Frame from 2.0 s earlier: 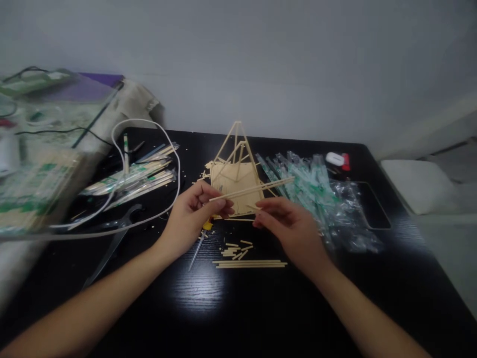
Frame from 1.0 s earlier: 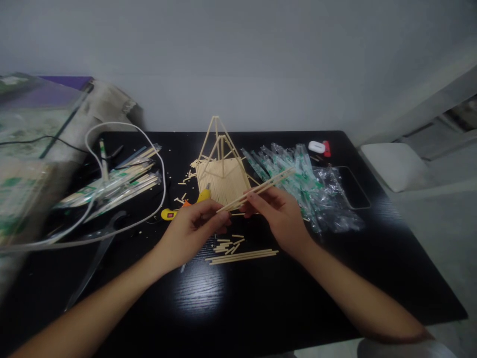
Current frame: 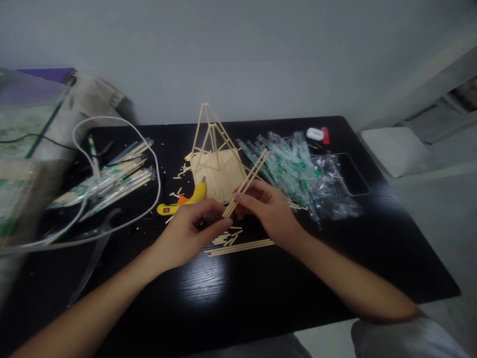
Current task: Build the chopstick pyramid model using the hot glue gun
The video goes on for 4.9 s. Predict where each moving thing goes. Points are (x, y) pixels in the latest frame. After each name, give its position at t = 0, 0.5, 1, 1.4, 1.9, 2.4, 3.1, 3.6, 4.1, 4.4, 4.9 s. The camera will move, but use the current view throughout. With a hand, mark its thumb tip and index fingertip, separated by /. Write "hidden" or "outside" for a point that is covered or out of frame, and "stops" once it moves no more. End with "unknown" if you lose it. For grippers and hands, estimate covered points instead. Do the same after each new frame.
pair of wooden chopsticks: (247, 184) (251, 209) (251, 218) stops
left hand: (231, 221)/(231, 220) (215, 214)/(214, 218) (212, 216)/(212, 219) (214, 219)/(215, 223) (218, 222)/(222, 224) (216, 220)/(216, 224) (212, 221)/(208, 231) (209, 225)/(209, 232) (208, 226)/(207, 235) (205, 223)/(205, 229) (200, 207)/(195, 212)
right hand: (231, 196)/(235, 193) (247, 208)/(245, 213) (265, 217)/(259, 221) (252, 215)/(248, 215) (257, 210)/(249, 212) (256, 209)/(250, 213) (254, 209)/(248, 213) (256, 209)/(249, 213) (254, 211)/(248, 215) (243, 215)/(239, 219) (236, 225)/(234, 227)

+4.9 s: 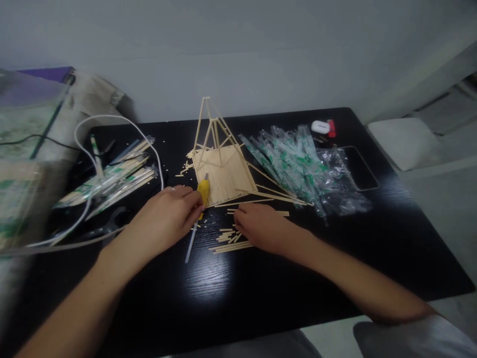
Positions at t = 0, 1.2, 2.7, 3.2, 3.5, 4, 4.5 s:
left hand: (203, 205)/(198, 210) (214, 217)/(213, 221) (206, 200)/(202, 205) (210, 209)/(216, 212) (218, 231)/(226, 225) (219, 234)/(227, 226) (220, 234)/(229, 228)
right hand: (240, 222)/(238, 224) (233, 215)/(231, 216) (244, 211)/(239, 216) (240, 211)/(237, 218) (237, 215)/(235, 219) stops

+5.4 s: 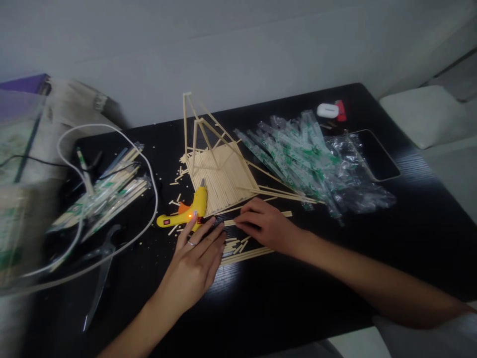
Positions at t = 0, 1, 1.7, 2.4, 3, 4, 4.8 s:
left hand: (222, 248)/(232, 237) (229, 249)/(235, 228) (223, 248)/(231, 231) (225, 247)/(237, 232) (225, 223)/(228, 223) (223, 225)/(228, 226) (206, 217)/(213, 213)

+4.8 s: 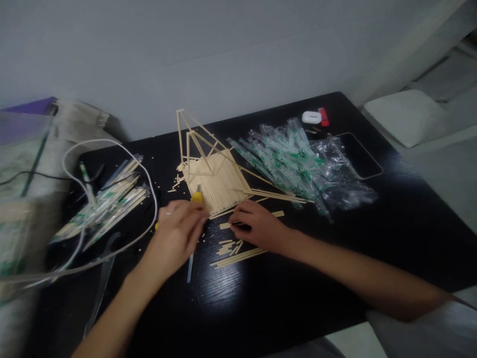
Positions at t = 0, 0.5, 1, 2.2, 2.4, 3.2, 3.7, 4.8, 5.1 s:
yellow hot glue gun: (196, 202) (193, 215) (175, 234) (194, 235) (196, 235) (199, 234) (202, 233) (191, 237) (193, 237)
left hand: (203, 221)/(209, 218) (179, 227)/(185, 210) (176, 240)/(177, 236) (197, 241)/(190, 245) (200, 241)/(193, 246) (202, 241)/(197, 242) (203, 240)/(200, 241) (192, 245)/(189, 247) (195, 245)/(191, 248)

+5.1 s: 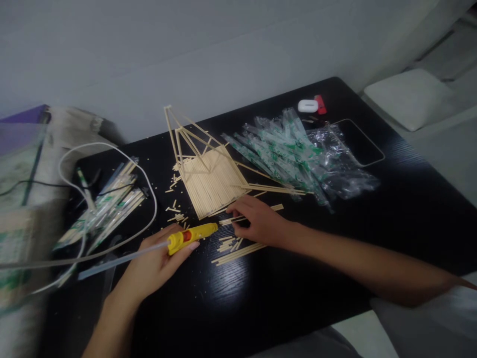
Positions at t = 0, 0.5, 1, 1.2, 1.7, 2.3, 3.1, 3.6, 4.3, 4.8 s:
yellow hot glue gun: (192, 236) (199, 234) (202, 235) (198, 236) (196, 235) (202, 235) (187, 235) (201, 232) (189, 233) (190, 233)
left hand: (194, 243)/(190, 247) (202, 240)/(197, 247) (204, 241)/(200, 246) (202, 241)/(197, 247) (199, 241)/(195, 246) (204, 242)/(197, 251) (190, 244)/(187, 245) (205, 237)/(199, 244) (192, 241)/(191, 242) (193, 240)/(190, 245)

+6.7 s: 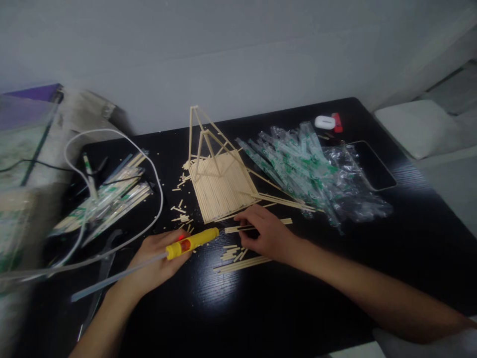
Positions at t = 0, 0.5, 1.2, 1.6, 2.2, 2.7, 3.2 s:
yellow hot glue gun: (192, 242) (182, 235) (187, 234) (186, 232) stops
left hand: (191, 245)/(188, 250) (192, 233)/(191, 229) (195, 235)/(195, 233) (194, 232)/(192, 234) stops

